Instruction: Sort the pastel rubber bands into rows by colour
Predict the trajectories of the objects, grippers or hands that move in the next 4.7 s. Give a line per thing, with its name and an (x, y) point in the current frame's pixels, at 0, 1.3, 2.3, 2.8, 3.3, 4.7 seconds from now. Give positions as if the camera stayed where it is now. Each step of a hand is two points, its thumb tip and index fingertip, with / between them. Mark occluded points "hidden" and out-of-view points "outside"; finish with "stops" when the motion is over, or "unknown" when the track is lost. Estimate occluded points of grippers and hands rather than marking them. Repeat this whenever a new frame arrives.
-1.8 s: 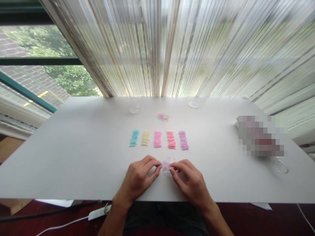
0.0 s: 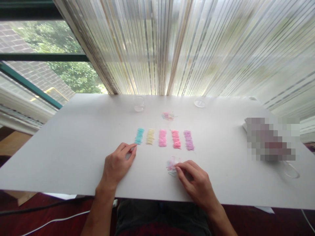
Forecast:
left hand: (133, 148)/(135, 145) (138, 151)/(138, 146) (166, 163)/(168, 165) (166, 164)/(169, 167) (167, 164)/(170, 162) (169, 166)/(172, 162)
right hand: (178, 168)/(175, 170) (184, 166)/(179, 165) (178, 166)/(176, 162) stops

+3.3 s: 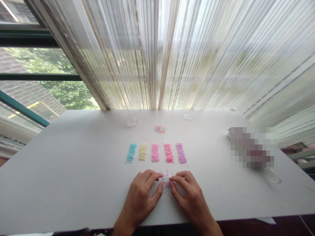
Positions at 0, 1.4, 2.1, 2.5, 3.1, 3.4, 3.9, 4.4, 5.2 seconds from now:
teal rubber band: hidden hidden hidden hidden hidden hidden (166, 181) (165, 182) (134, 167)
left hand: (161, 181)/(164, 178) (162, 184)/(165, 178) (159, 182)/(165, 168) (158, 182)/(166, 171) (160, 182)/(165, 173) (162, 184)/(165, 182) (163, 183)/(165, 184) (162, 183)/(163, 184) (130, 169)/(130, 169)

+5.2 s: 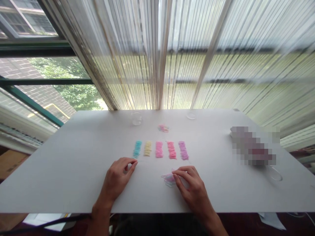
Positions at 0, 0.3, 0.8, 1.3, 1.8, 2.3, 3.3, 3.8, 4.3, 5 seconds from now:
teal rubber band: (140, 161) (135, 163) (135, 162) (134, 157) (136, 158) hidden hidden hidden hidden hidden
left hand: (136, 163)/(137, 163) (131, 163)/(133, 162) (131, 163)/(132, 165) (130, 156)/(130, 158) (132, 158)/(132, 157) (138, 162)/(138, 163) (161, 177)/(164, 178) stops
right hand: (177, 175)/(172, 174) (176, 175)/(173, 174) (176, 175)/(173, 174) (177, 175)/(174, 174) (177, 175)/(174, 174) (185, 173)/(179, 170) (173, 179)/(169, 173) (173, 178)/(169, 177) (173, 178)/(168, 173) (172, 175)/(168, 175)

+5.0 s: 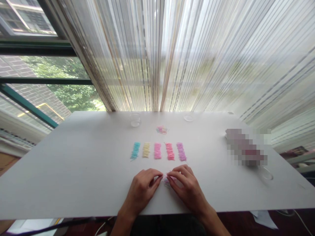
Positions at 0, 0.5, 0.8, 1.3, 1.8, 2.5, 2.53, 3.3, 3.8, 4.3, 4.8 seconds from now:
pink rubber band: (164, 175) (158, 163) (158, 161) (157, 160) (158, 159) hidden hidden hidden hidden hidden hidden
pink rubber band: hidden hidden hidden hidden hidden hidden hidden (169, 170) (165, 165) (158, 158) (159, 159)
left hand: (161, 178)/(163, 178) (153, 162)/(155, 163) (153, 162)/(155, 161) (153, 160)/(154, 161) (155, 160)/(155, 160) (164, 166)/(165, 169) (165, 167)/(166, 170) (164, 173)/(167, 172) (159, 169)/(163, 168) (154, 161)/(155, 160) (156, 162)/(157, 161)
right hand: (171, 176)/(167, 176) (175, 174)/(171, 174) (175, 173)/(171, 173) (174, 173)/(171, 172) (175, 173)/(171, 172) (176, 172)/(172, 167) stops

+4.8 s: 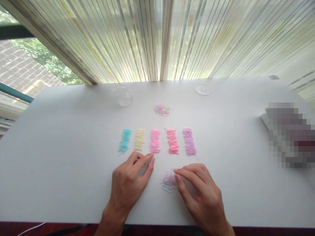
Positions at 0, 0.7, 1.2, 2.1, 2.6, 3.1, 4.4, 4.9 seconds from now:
pink rubber band: hidden hidden hidden hidden (180, 184) (177, 181) (154, 156) (153, 156)
left hand: (151, 159)/(153, 155) (159, 184)/(163, 180) (163, 181)/(168, 176) (173, 188)/(177, 178) (176, 187)/(179, 183) (173, 185)/(176, 183) (149, 161)/(150, 158) (149, 160)/(151, 160)
right hand: (180, 174)/(174, 172) (190, 173)/(182, 170) (185, 178)/(175, 178) (186, 181)/(181, 186) (188, 181)/(184, 186) (185, 181)/(180, 181) (188, 181)/(185, 184) (188, 182)/(185, 184)

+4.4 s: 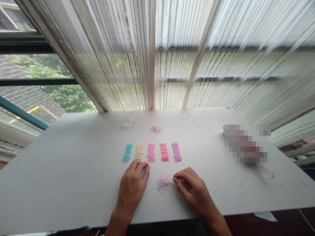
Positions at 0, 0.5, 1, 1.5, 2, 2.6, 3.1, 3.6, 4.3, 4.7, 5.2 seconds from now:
pink rubber band: hidden hidden hidden hidden (169, 179) (151, 164) (151, 162) (151, 162) hidden hidden hidden
left hand: (147, 166)/(148, 166) (147, 166)/(148, 166) (150, 164)/(151, 166) (150, 176)/(152, 178) (167, 182)/(170, 180) (148, 164)/(150, 164) (147, 166)/(151, 164) (145, 168)/(152, 162) (152, 180)/(155, 180) (160, 183)/(163, 184) (162, 179)/(163, 178)
right hand: (176, 179)/(174, 182) (176, 179)/(174, 181) (176, 178)/(174, 182) (176, 178)/(174, 181) (174, 181)/(172, 182) (172, 177)/(170, 178) (172, 177)/(170, 178) (172, 176)/(170, 178) (172, 176)/(170, 178) (169, 181)/(167, 179) (172, 178)/(169, 179)

